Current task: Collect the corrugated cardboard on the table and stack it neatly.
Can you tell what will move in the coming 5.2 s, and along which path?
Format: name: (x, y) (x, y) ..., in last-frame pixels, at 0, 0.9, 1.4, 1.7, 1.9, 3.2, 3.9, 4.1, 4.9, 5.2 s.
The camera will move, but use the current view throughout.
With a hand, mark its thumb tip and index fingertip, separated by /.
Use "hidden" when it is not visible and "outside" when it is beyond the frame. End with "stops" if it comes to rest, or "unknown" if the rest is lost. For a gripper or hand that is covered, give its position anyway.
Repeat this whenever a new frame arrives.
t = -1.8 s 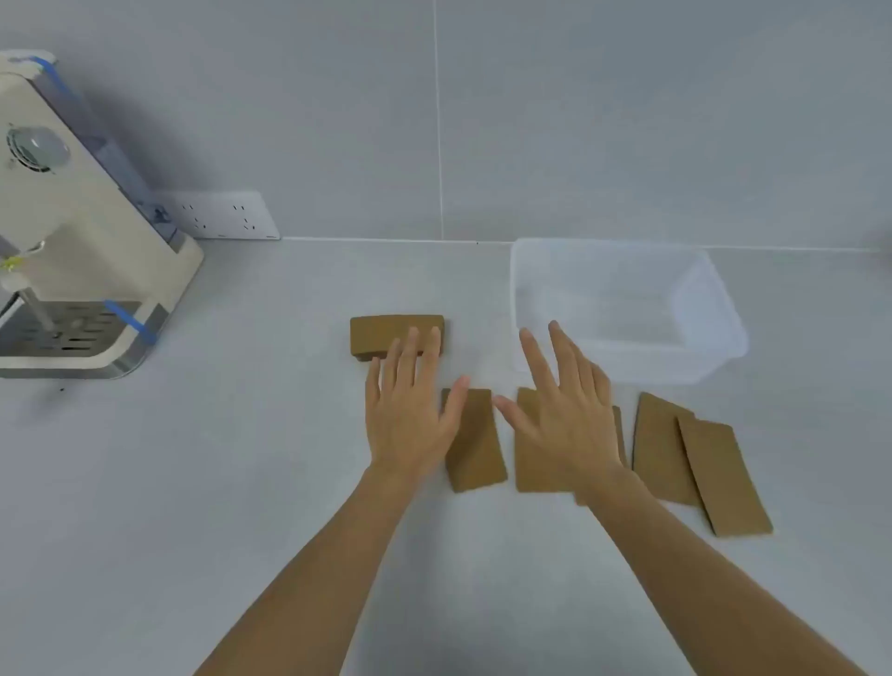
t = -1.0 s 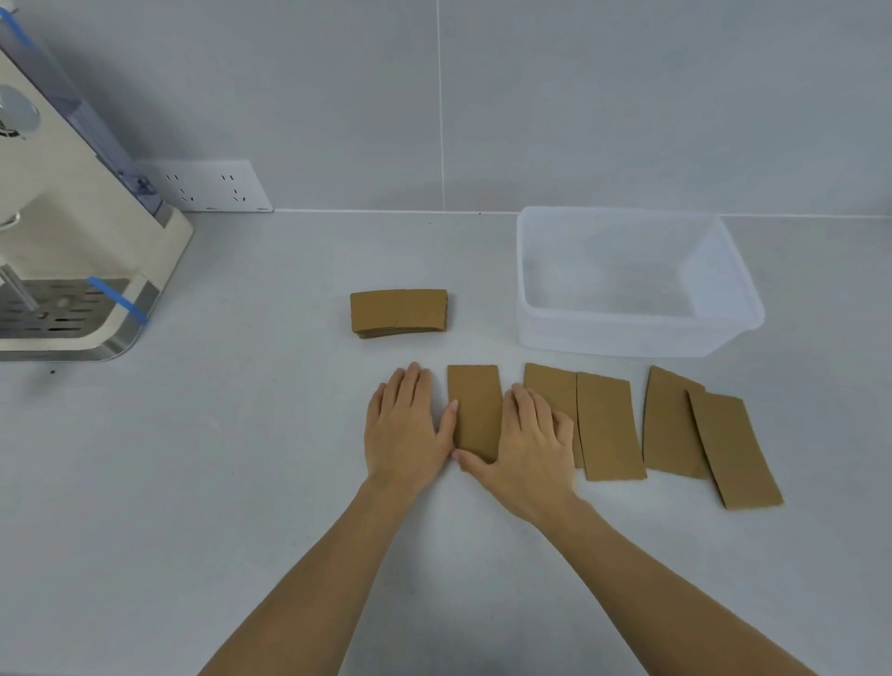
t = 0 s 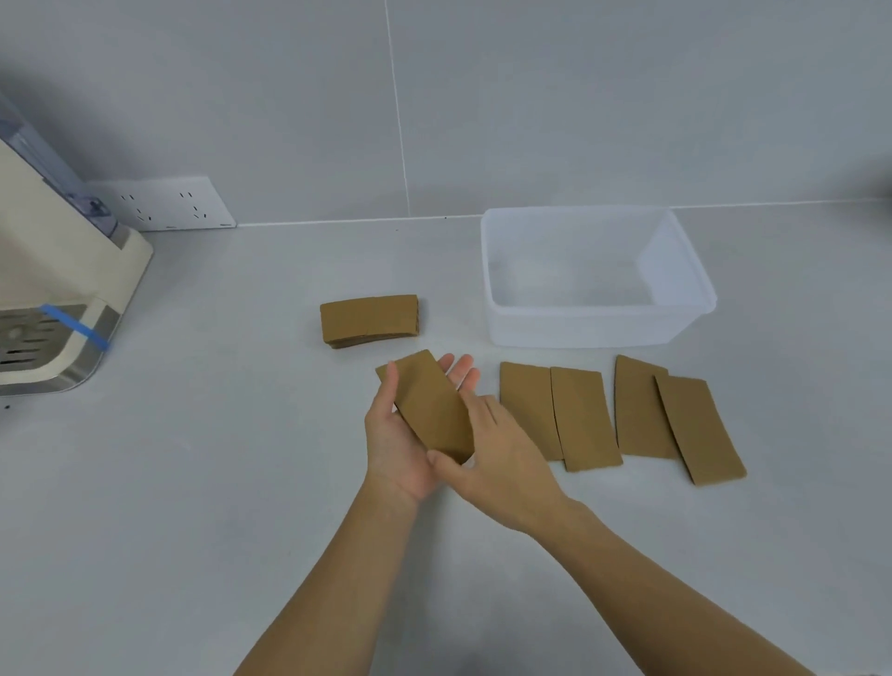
brown corrugated cardboard sleeve: (429, 404) (491, 427) (479, 425) (477, 416) (451, 407) (387, 430) hidden hidden hidden hidden
brown corrugated cardboard sleeve: (585, 418) (582, 402) (593, 388) (536, 375) (490, 399) (424, 432) hidden hidden hidden hidden
brown corrugated cardboard sleeve: (530, 408) (530, 408) (530, 408) (530, 408) (530, 408) (512, 398) (480, 396) (514, 409) (627, 435) (623, 426)
brown corrugated cardboard sleeve: (700, 429) (700, 429) (700, 429) (700, 429) (700, 429) (700, 429) (700, 429) (700, 429) (708, 406) (700, 406)
left hand: (401, 357)/(457, 359) (476, 373)/(512, 376) (459, 370)/(498, 373) (449, 363)/(506, 368) (446, 365)/(504, 370) (386, 384)/(428, 376) (456, 362)/(505, 365) (496, 370)/(536, 375) (601, 376)/(629, 385) (591, 370)/(625, 376)
right hand: (428, 444)/(448, 379) (556, 419)/(606, 382) (570, 414)/(617, 363) (511, 405)/(543, 356) (478, 428)/(498, 385) (505, 418)/(526, 399) (468, 424)/(487, 390) (502, 425)/(514, 401) (694, 426)/(740, 403) (702, 428)/(717, 421)

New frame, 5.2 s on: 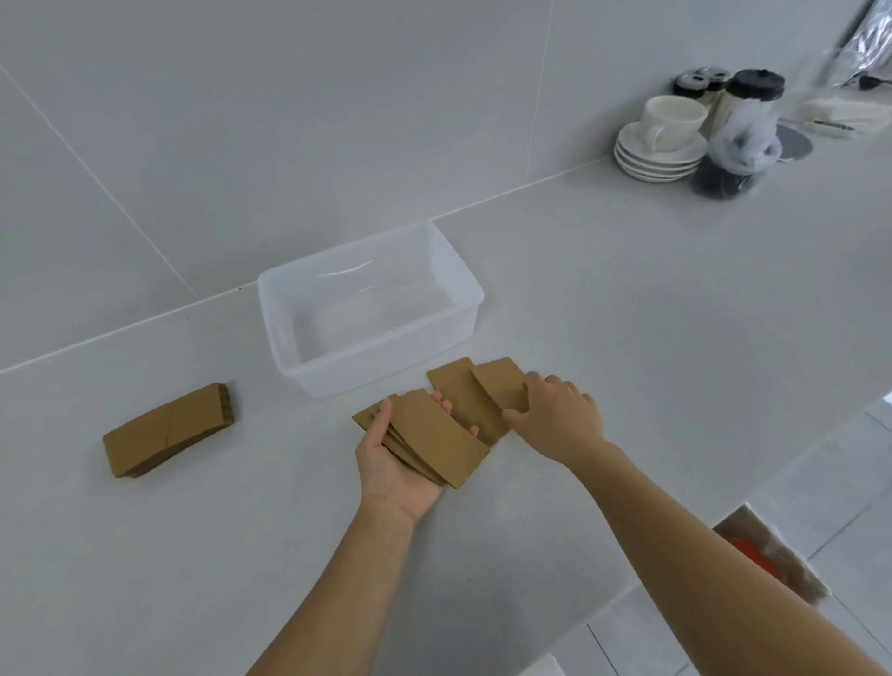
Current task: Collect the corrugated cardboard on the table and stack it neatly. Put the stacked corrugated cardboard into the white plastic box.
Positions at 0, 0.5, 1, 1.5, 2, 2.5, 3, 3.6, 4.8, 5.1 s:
brown corrugated cardboard sleeve: (506, 386) (337, 424) (323, 477) (351, 470) (329, 477) hidden hidden hidden hidden hidden
brown corrugated cardboard sleeve: (466, 394) (466, 394) (466, 394) (460, 393) (389, 419) (251, 474) (264, 490) (301, 516) (278, 485) (262, 435)
left hand: (398, 395)/(435, 387) (296, 414)/(348, 398) (304, 435)/(325, 429) (310, 420)/(341, 423) (262, 431)/(318, 425) (182, 468)/(268, 436) (234, 454)/(272, 446) (304, 483)/(328, 453) (292, 473)/(315, 437) (245, 474)/(265, 438)
right hand: (513, 405)/(526, 392) (345, 442)/(359, 407) (318, 489)/(324, 449) (449, 416)/(483, 385) (393, 442)/(414, 425) (259, 499)/(274, 459) (263, 507)/(280, 482) (278, 462)/(259, 431) (286, 439)/(276, 424) (291, 397)/(289, 383)

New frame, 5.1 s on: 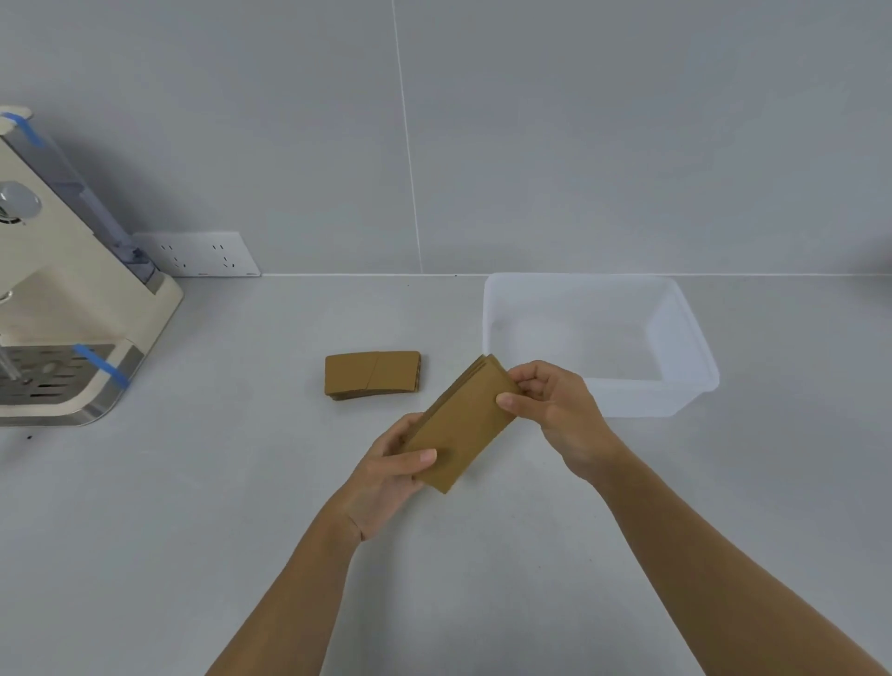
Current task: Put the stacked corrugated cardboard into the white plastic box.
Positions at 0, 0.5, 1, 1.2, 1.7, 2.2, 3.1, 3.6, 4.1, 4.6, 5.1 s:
brown corrugated cardboard sleeve: (461, 424) (428, 422) (415, 435) (413, 443) (384, 394) hidden hidden hidden hidden hidden hidden
stack of brown cardboard sleeves: (372, 374) (372, 374) (372, 374) (372, 374) (372, 374) (369, 369) (375, 372) (375, 375) (380, 391) stops
left hand: (446, 455)/(453, 423) (397, 446)/(395, 422) (382, 451)/(383, 438) (380, 457)/(381, 440) (341, 401)/(341, 378) (329, 368)/(330, 360) (363, 364)/(354, 365) (358, 393)/(345, 360) (344, 361)/(343, 344) (334, 360)/(357, 359) (334, 367)/(353, 374)
right hand: (494, 400)/(498, 387) (472, 406)/(478, 397) (462, 428)/(460, 414) (459, 439)/(457, 425) (428, 393)/(434, 378) (407, 363)/(415, 362) (385, 372)/(401, 372) (396, 401)/(402, 368) (396, 361)/(402, 351) (404, 355)/(395, 353) (404, 360)/(394, 367)

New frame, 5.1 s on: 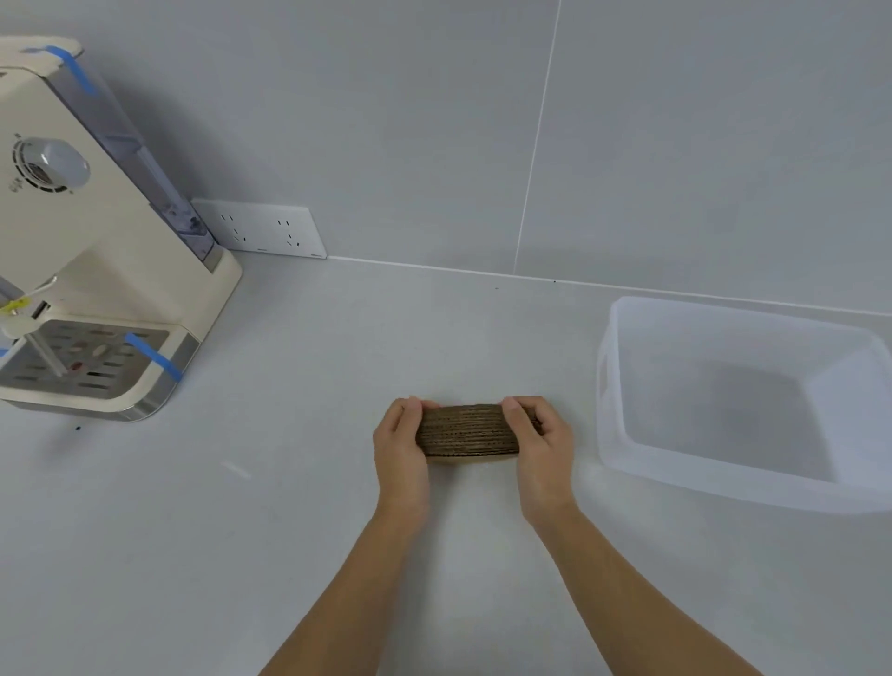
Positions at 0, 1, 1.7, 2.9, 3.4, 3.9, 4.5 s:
stack of brown cardboard sleeves: (468, 432) (465, 431) (476, 429) (679, 333) (741, 373) (722, 378) (715, 371)
left hand: (418, 399)/(443, 414) (443, 475)/(431, 407) (436, 454)/(429, 413) (612, 341)/(595, 294) (709, 363)/(697, 366) (681, 367)/(677, 363) (679, 360)/(671, 365)
right hand: (504, 401)/(494, 411) (517, 387)/(510, 417) (516, 462)/(518, 401) (750, 356)/(795, 321) (795, 391)/(789, 382) (762, 388)/(764, 387) (764, 372)/(761, 381)

